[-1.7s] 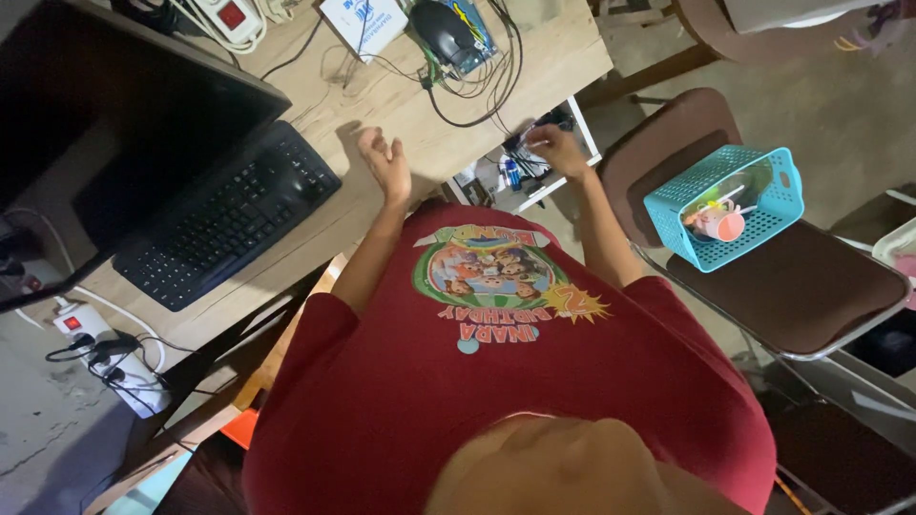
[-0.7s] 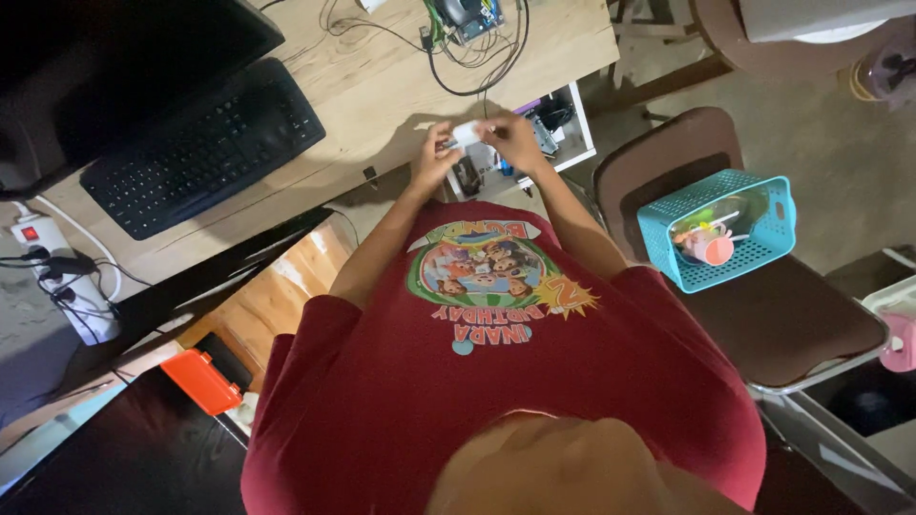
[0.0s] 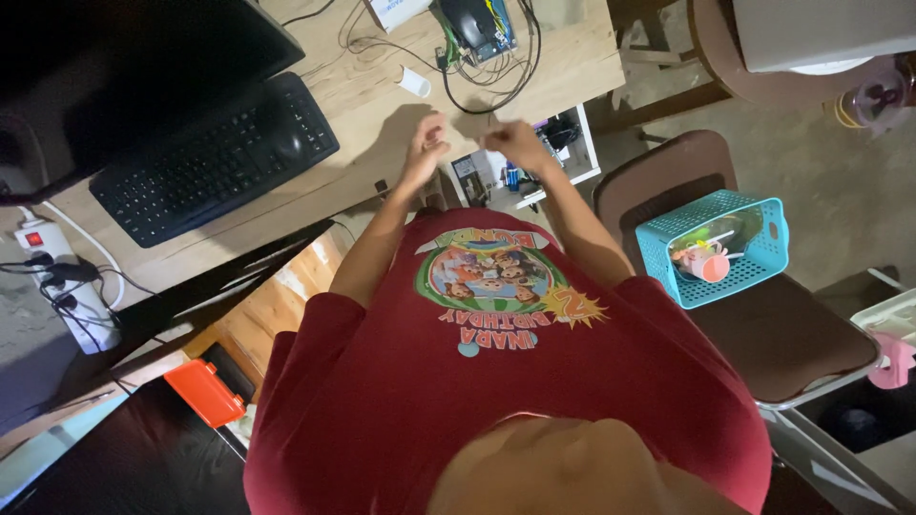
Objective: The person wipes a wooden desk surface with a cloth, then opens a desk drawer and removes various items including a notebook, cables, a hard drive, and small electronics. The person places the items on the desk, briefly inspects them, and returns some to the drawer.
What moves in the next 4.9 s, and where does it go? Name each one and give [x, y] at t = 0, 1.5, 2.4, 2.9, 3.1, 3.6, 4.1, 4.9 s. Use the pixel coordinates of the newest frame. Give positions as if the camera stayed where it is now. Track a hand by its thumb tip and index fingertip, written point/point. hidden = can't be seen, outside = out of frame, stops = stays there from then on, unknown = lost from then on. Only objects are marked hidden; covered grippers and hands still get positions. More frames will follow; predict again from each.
flat black device with thin wires: hidden [544, 148] [440, 74] [443, 93] [443, 93] [443, 93] [443, 93] [425, 72]
purple battery pack: [534, 131] [534, 131] [534, 131] [534, 131] [531, 140] [523, 161] [515, 183] [459, 78]
left hand: [450, 144]/[446, 115] [444, 150]/[416, 103] [451, 131]/[421, 91] [460, 158]/[438, 125] [478, 184]/[476, 153] [477, 200]/[478, 172] [461, 175]/[452, 147] [444, 118]/[423, 94]
right hand: [484, 143]/[478, 137] [527, 181]/[565, 142] [442, 118]/[463, 58] [542, 180]/[551, 154] [539, 169]/[536, 147] [526, 178]/[527, 171] [509, 188]/[509, 181] [487, 101]/[479, 66]

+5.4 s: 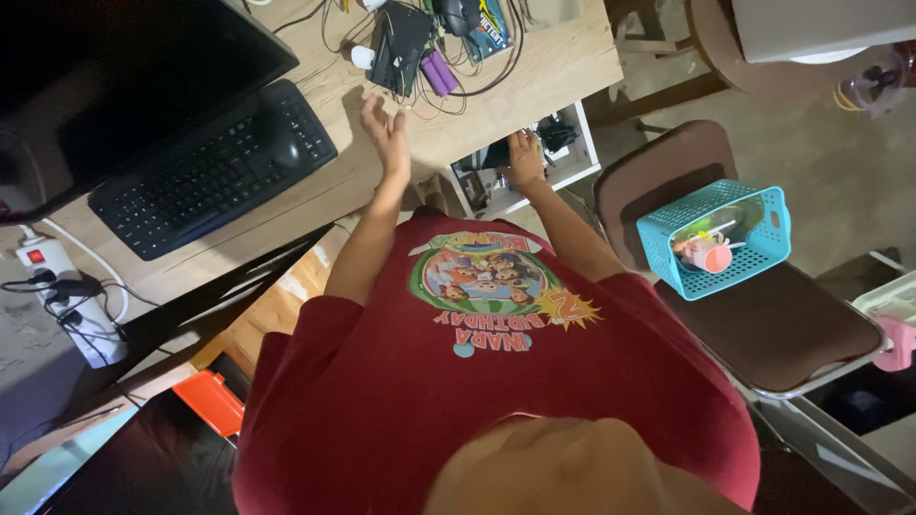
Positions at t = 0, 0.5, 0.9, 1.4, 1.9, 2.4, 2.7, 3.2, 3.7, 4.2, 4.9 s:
black rectangular case: [491, 154] [490, 169] [490, 61] [453, 19] [460, 9] stops
hard drive with green circuit board: [521, 143] [521, 143] [521, 143] [521, 143] [518, 135] [507, 139] [512, 156] [506, 63] [505, 44] stops
blue cylindrical batteries: [506, 173] [506, 173] [506, 173] [506, 173] [506, 173] [506, 173] [506, 173] [506, 173] [488, 155] [491, 150] [494, 142]
left hand: [403, 109]/[375, 90] [410, 141]/[392, 119] [435, 137]/[422, 111] [429, 137]/[417, 107] [466, 155]/[470, 142] [461, 155]/[464, 141] [438, 146]/[435, 127] [441, 139]/[431, 107] [454, 155]/[455, 135] [441, 158]/[443, 140] [442, 151]/[440, 132]
right hand: [501, 170]/[510, 126] [509, 175]/[503, 156] [505, 79]/[519, 65] [479, 55]/[482, 22] [502, 157]/[537, 126] [500, 162]/[529, 132] [511, 160]/[522, 145] [520, 78]/[532, 61] [481, 167]/[493, 143] [479, 170]/[475, 155] [480, 147]/[488, 128]

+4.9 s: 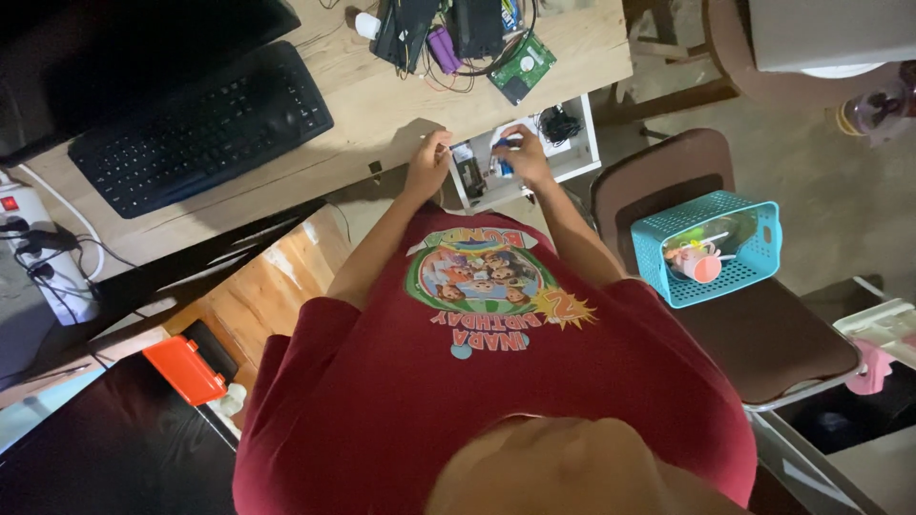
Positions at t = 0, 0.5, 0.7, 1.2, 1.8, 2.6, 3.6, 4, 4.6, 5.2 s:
blue cylindrical batteries: [505, 149] [535, 24] [524, 22] outside outside stops
small circuit board with label: [469, 173] [469, 173] [469, 173] [469, 173] [477, 157] [515, 143] outside outside stops
left hand: [452, 151]/[452, 132] [474, 122]/[475, 82] [480, 108]/[479, 62] [482, 92]/[491, 59] [462, 140]/[470, 123] [463, 135]/[459, 113] [427, 12]/outside [461, 95]/[463, 69] [454, 145]/[458, 124] [463, 100]/[461, 65]
right hand: [489, 150]/[499, 132] [526, 28]/[541, 3] [530, 35]/[529, 15] [529, 20]/outside [482, 153]/[480, 146] [535, 145]/[526, 143] [515, 63]/[506, 62] [506, 155]/[507, 139] [476, 168]/[476, 164] [514, 57]/[514, 54]

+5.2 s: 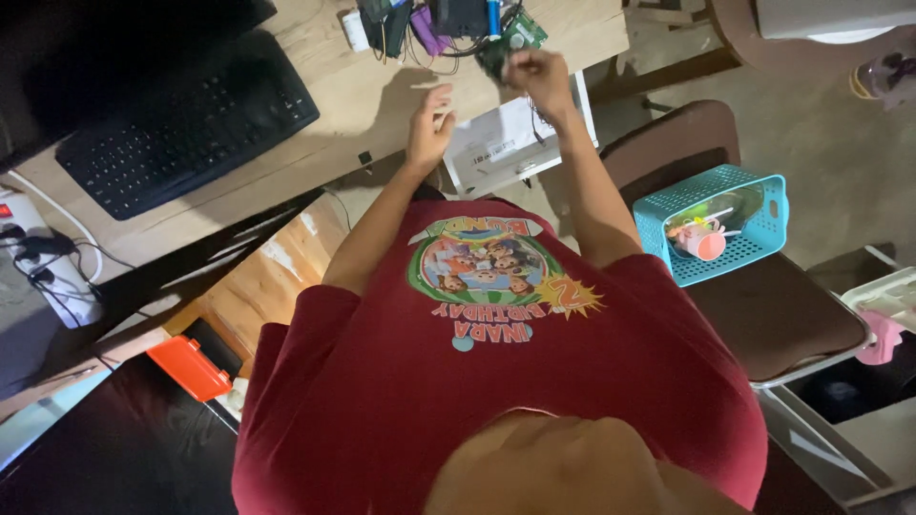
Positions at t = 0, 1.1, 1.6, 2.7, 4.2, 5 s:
bundled black cable: hidden [562, 100] [548, 119] hidden hidden hidden
left hand: [454, 116]/[450, 82] [470, 123]/[472, 99] [453, 125]/[451, 100] [480, 156]/[486, 142] [450, 150]/[449, 136] [435, 131]/[440, 110]
right hand: [505, 72]/[505, 69] [540, 132]/[566, 86] [525, 137]/[533, 103] [542, 123]/[537, 107] [494, 154]/[499, 150] [509, 68]/[506, 65]

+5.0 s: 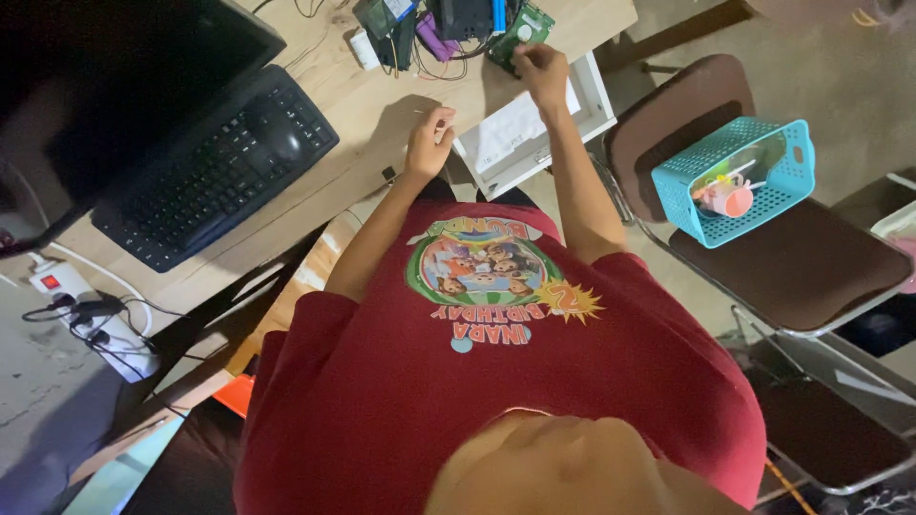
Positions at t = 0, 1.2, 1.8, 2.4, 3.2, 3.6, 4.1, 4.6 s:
bunch of small metal parts: hidden hidden hidden hidden [581, 113] [582, 134] stops
white desk drawer: [531, 132] [560, 110] [564, 108] [590, 112] stops
left hand: [451, 132]/[453, 111] [527, 176]/[516, 173] [522, 170]/[516, 169] [540, 157]/[531, 136] [536, 143]/[515, 120] [519, 146]/[509, 119] [519, 147]/[509, 123] [527, 138]/[509, 115]
right hand: [516, 58]/[512, 55] [583, 104]/[590, 100] [577, 108]/[583, 98] [583, 76]/[582, 31] [566, 85]/[565, 60] [491, 81]/[490, 69] [544, 122]/[536, 85] [562, 111]/[557, 100]

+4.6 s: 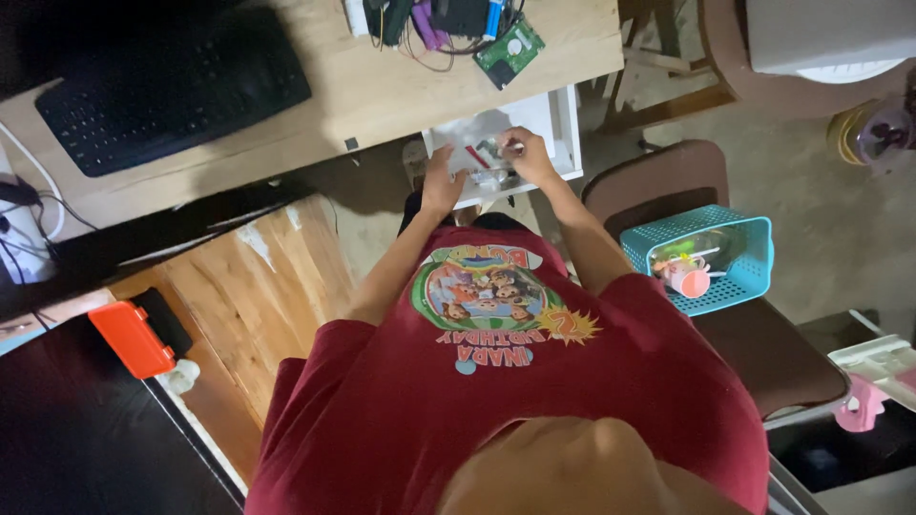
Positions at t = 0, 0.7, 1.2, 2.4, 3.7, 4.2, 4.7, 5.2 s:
clear plastic bag with red strip: [487, 153] [464, 25] stops
printed white paper sheet: [494, 139] [494, 139] [494, 139] [494, 139] [506, 158] [503, 149] [495, 148] [677, 146]
white desk drawer: [502, 147] [502, 147] [502, 147] [502, 147] [525, 164] [516, 154] [510, 151] [521, 154]
left hand: [464, 166]/[451, 139] [443, 124]/[439, 99] [452, 151]/[452, 137] [439, 114]/[439, 94] [466, 178]/[463, 164] [468, 174]/[462, 160] [461, 174]/[456, 160] [466, 154]/[466, 137]
right hand: [504, 150]/[501, 139] [496, 74]/[483, 67] [487, 186]/[494, 175] outside [545, 160]/[547, 155] [533, 153]/[534, 152] [546, 141]/[552, 124] [712, 150]/[717, 134]

